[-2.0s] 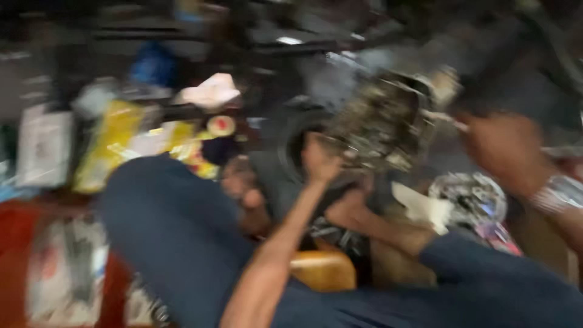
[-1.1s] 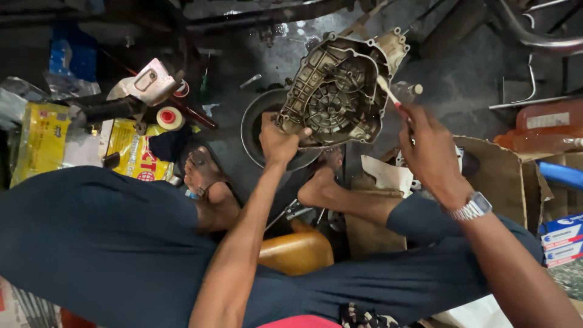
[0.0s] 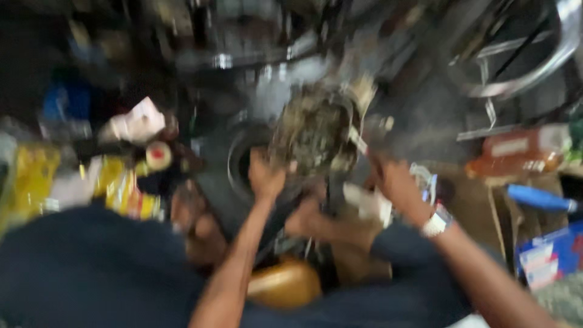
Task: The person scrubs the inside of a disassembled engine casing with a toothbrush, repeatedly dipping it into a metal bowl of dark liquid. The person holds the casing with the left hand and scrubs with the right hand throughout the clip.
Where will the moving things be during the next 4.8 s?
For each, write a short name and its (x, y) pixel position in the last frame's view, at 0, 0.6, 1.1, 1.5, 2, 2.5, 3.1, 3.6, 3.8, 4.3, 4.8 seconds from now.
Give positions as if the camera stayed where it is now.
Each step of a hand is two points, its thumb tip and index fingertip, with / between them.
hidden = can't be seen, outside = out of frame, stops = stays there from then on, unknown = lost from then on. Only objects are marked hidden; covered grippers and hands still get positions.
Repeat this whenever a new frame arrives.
red and white toothbrush: (363, 147) (362, 142) (372, 141) (364, 145) (354, 182) (319, 194) (283, 207) (338, 172) (333, 126) (314, 133) (323, 139)
right hand: (371, 172)/(371, 154) (374, 161)/(372, 145) (377, 176)/(378, 149) (374, 167)/(374, 152) (365, 202)/(364, 188) (252, 179)/(250, 172) (291, 229)/(289, 226) (353, 192)/(349, 177) (336, 141)/(336, 125) (317, 147)/(319, 134) (325, 148)/(323, 134)

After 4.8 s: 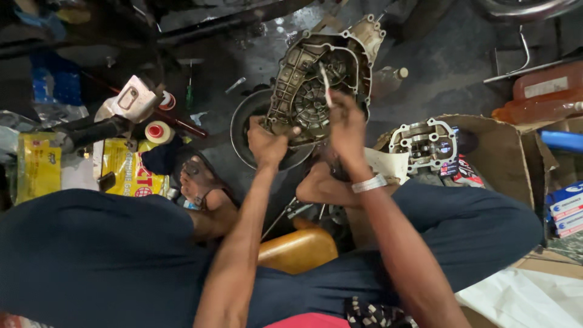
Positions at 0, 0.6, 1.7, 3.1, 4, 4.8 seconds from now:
red and white toothbrush: (328, 95) (332, 93) (348, 79) (344, 73) (340, 77) (355, 73)
right hand: (331, 105)/(327, 89) (342, 99)/(338, 86) (354, 84)/(347, 78) (359, 75)/(350, 67) (348, 80)/(343, 71) (367, 91)/(359, 79)

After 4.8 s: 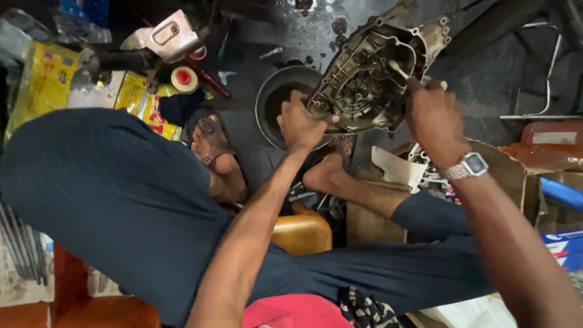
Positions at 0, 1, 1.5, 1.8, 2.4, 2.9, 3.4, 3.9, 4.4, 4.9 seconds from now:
metal engine casing: (373, 77) (372, 77) (371, 76) (371, 74) (372, 73) (373, 71) (367, 77) (365, 82) stops
red and white toothbrush: (407, 77) (405, 73) (390, 83) (384, 88) (380, 93) (372, 86) (378, 114) (335, 132) (302, 145) (376, 147)
right hand: (413, 99)/(409, 84) (410, 91)/(412, 79) (395, 97)/(398, 89) (387, 96)/(388, 88) (380, 105)/(381, 95) (370, 98)/(373, 90) (385, 132)/(386, 121) (289, 130)/(292, 117) (300, 150)/(293, 132) (392, 171)/(389, 150)

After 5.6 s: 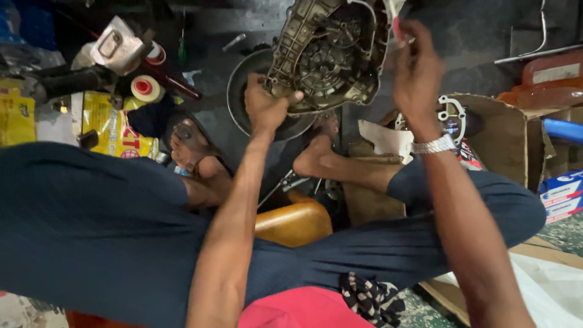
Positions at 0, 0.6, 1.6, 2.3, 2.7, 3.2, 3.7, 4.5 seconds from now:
red and white toothbrush: (397, 26) (407, 4) outside outside outside outside (417, 12) (407, 29)
right hand: (406, 44)/(409, 24) (429, 15)/(421, 3) outside (436, 6)/outside outside (451, 2)/outside (444, 21)/(435, 10) (425, 47)/(420, 34)

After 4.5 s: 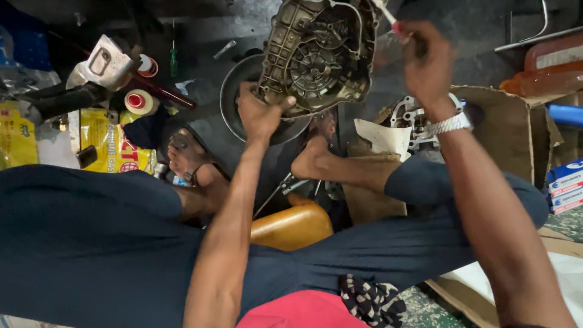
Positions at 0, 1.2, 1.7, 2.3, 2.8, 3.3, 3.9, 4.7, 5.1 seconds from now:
metal engine casing: (319, 53) (319, 53) (321, 52) (321, 51) (319, 50) (323, 59) (320, 61) (319, 58) (315, 64)
red and white toothbrush: (395, 26) (380, 50) (384, 38) (395, 42) (395, 51) (324, 150) (270, 138) (395, 58) (406, 39)
right hand: (415, 42)/(408, 29) (383, 56)/(387, 54) (386, 59)/(387, 47) (404, 51)/(407, 44) (404, 68)/(404, 52) (336, 159)/(327, 143) (268, 141)/(254, 127) (410, 67)/(409, 50) (418, 48)/(422, 43)

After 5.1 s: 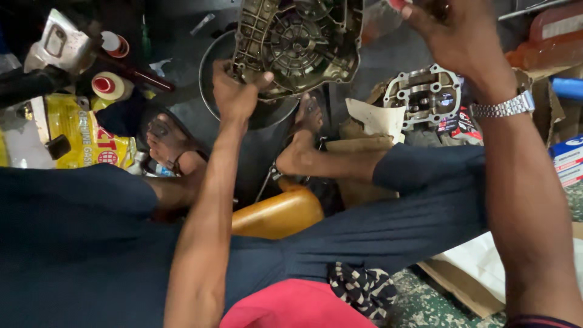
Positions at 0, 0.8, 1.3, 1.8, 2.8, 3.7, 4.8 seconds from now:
red and white toothbrush: (396, 4) (393, 42) (386, 46) (384, 45) (374, 23) (376, 65) (350, 48)
left hand: (271, 76)/(239, 64) (270, 73)/(237, 63) (271, 72)/(238, 60) (270, 74)/(238, 64) (278, 75)/(244, 64) (275, 71)/(240, 60) (285, 76)/(246, 68)
right hand: (410, 14)/(415, 8) (406, 48)/(408, 34) (398, 48)/(398, 38) (396, 46)/(400, 39) (389, 47)/(395, 24) (386, 69)/(390, 60) (358, 68)/(363, 57)

